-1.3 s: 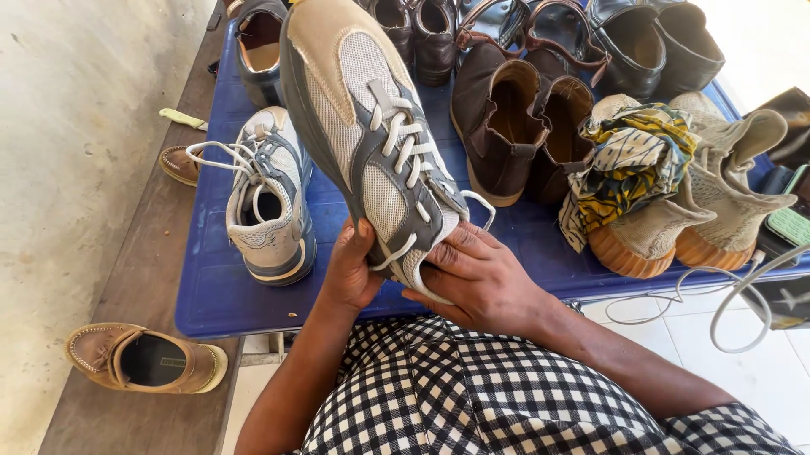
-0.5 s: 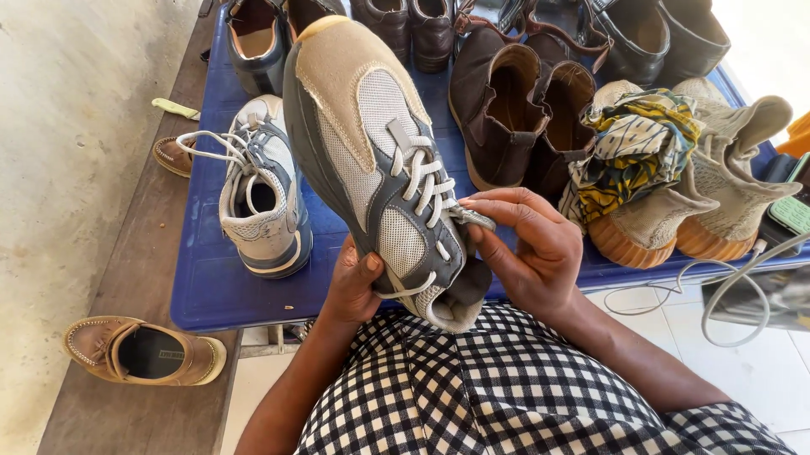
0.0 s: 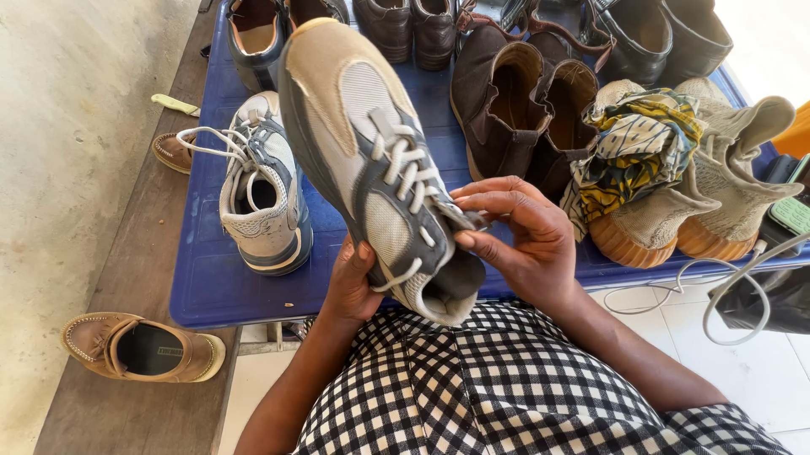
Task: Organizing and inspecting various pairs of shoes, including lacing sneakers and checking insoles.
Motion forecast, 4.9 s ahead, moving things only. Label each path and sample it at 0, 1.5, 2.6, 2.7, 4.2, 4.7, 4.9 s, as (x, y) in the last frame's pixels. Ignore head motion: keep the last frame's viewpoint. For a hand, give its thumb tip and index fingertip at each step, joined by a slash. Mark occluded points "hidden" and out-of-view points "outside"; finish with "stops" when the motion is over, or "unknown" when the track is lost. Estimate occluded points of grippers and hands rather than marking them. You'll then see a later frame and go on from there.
beige and grey sneaker with white laces: (380, 174) (346, 173) (389, 193) (391, 192) (405, 194) (420, 207) (423, 210)
left hand: (364, 246)/(392, 204) (321, 228)/(371, 195) (369, 259)/(403, 223) (371, 258)/(404, 224) (394, 274)/(414, 241) (408, 288)/(425, 255) (407, 287)/(422, 254)
right hand: (463, 233)/(464, 204) (573, 319)/(596, 259) (492, 199)/(502, 187) (481, 218)/(489, 198) (490, 240)/(502, 224) (515, 265)/(532, 256) (511, 264)/(529, 255)

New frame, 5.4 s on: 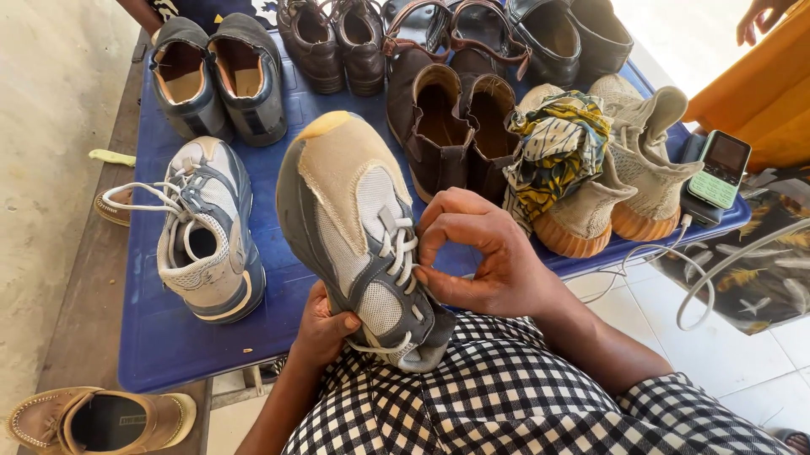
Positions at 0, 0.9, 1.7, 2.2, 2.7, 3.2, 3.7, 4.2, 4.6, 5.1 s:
beige and grey sneaker with white laces: (364, 240) (332, 226) (343, 227) (353, 237) (316, 226) (309, 227) (311, 219) (317, 215) (307, 209) (306, 211)
left hand: (356, 318)/(373, 275) (332, 298)/(354, 261) (340, 303)/(358, 265) (344, 310)/(364, 264) (313, 294)/(341, 258) (304, 292)/(335, 250) (301, 289)/(331, 246) (307, 281)/(333, 248) (312, 280)/(334, 245) (318, 286)/(340, 250)
right hand: (419, 278)/(433, 264) (377, 293)/(358, 257) (394, 264)/(399, 239) (408, 275)/(415, 261) (379, 286)/(396, 241) (385, 277)/(413, 262) (407, 246)/(418, 271) (407, 267)/(428, 283) (440, 259)/(455, 231) (390, 307)/(361, 300)

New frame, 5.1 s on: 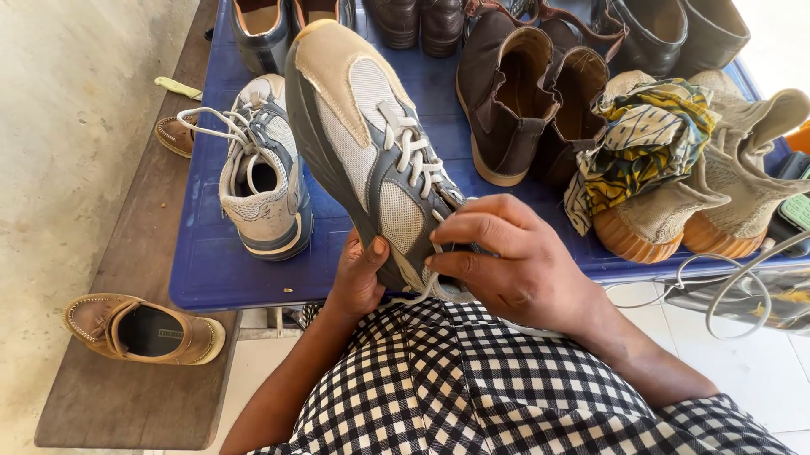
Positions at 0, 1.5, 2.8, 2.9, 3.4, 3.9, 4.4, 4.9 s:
beige and grey sneaker with white laces: (377, 162) (379, 171) (390, 178) (390, 175) (391, 173) (413, 198) (417, 206) (426, 201)
left hand: (380, 239)/(401, 209) (355, 235)/(395, 199) (364, 242)/(391, 218) (364, 242)/(387, 217) (365, 239)/(400, 204) (371, 237)/(397, 195) (405, 228)/(358, 177) (345, 259)/(383, 228)
right hand: (457, 272)/(433, 258) (446, 248)/(454, 187) (479, 259)/(536, 199) (500, 274)/(607, 249) (459, 251)/(472, 168) (455, 244)/(492, 248) (512, 256)/(514, 266) (661, 352)/(592, 317)

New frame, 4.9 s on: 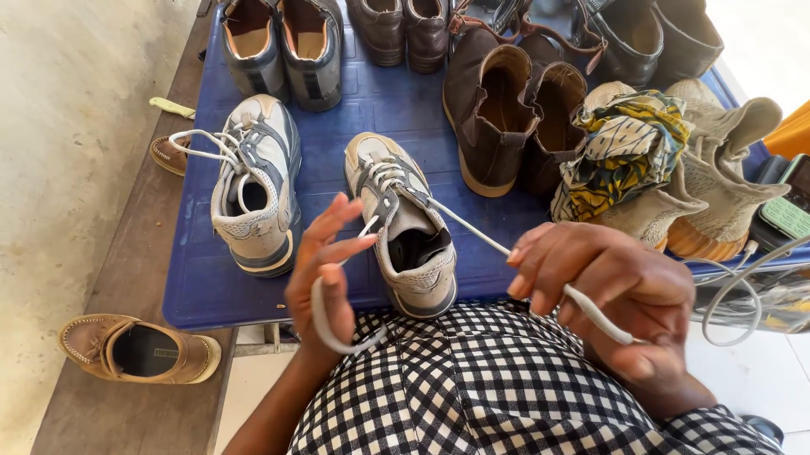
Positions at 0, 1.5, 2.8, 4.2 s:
left hand: (331, 273)/(370, 242) (361, 262)/(410, 256) (410, 192)/(418, 205) (429, 222)/(419, 205)
right hand: (624, 355)/(566, 323) (422, 320)/(405, 256) (403, 169)/(420, 87) (418, 206)/(421, 201)

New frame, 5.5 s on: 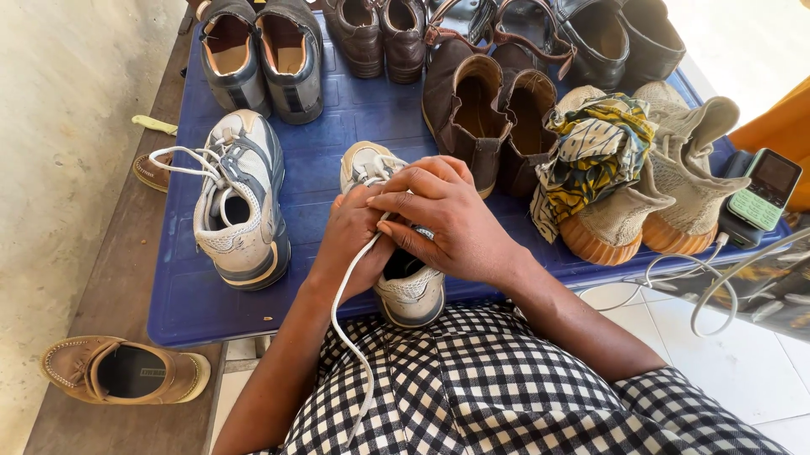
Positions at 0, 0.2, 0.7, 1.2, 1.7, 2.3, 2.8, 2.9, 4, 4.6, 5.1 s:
left hand: (401, 222)/(407, 206) (405, 223)/(408, 211) (398, 230)/(393, 218) (390, 220)/(378, 222) (392, 221)/(383, 211) (393, 223)/(385, 209) (388, 220)/(382, 205) (389, 219)/(385, 205) (358, 238)/(366, 231) (391, 220)/(390, 210) (370, 214)/(367, 210)
right hand: (384, 233)/(374, 203) (393, 225)/(393, 199) (405, 225)/(415, 217) (402, 235)/(399, 230) (402, 234)/(406, 223) (399, 230)/(400, 215) (400, 211)/(394, 200) (401, 210)/(394, 200) (423, 189)/(426, 184) (408, 191)/(411, 183) (414, 183)/(419, 168)

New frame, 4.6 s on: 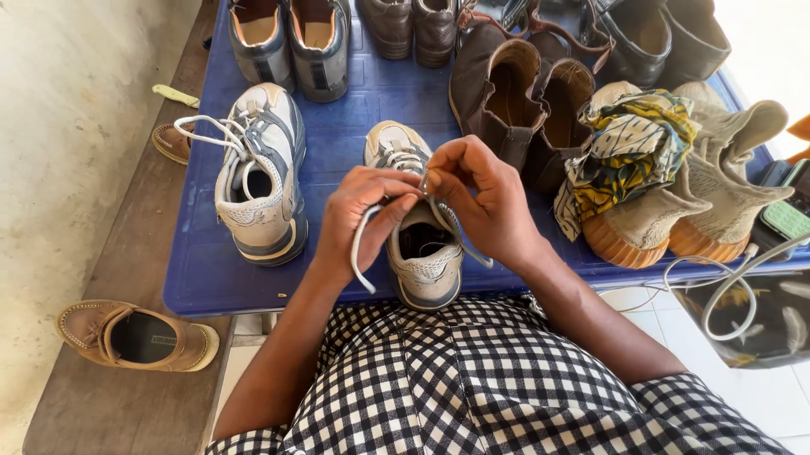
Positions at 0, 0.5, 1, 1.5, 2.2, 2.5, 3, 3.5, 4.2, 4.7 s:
beige and grey sneaker with white laces: (416, 217) (420, 214) (430, 219) stops
left hand: (415, 203)/(415, 192) (395, 194)/(391, 191) (368, 225)/(337, 237) (385, 174)/(399, 183) (440, 206)/(440, 197) (440, 200)/(446, 195) (430, 191)/(434, 178) (429, 196)/(434, 181) (429, 205)/(437, 187) (432, 207)/(440, 193)
right hand: (435, 173)/(438, 166) (440, 165)/(447, 150) (465, 165)/(481, 162) (457, 170)/(468, 162) (436, 199)/(435, 164) (448, 195)/(434, 170) (448, 197)/(453, 189) (436, 214)/(434, 205) (437, 200)/(439, 183) (444, 199)/(443, 188)

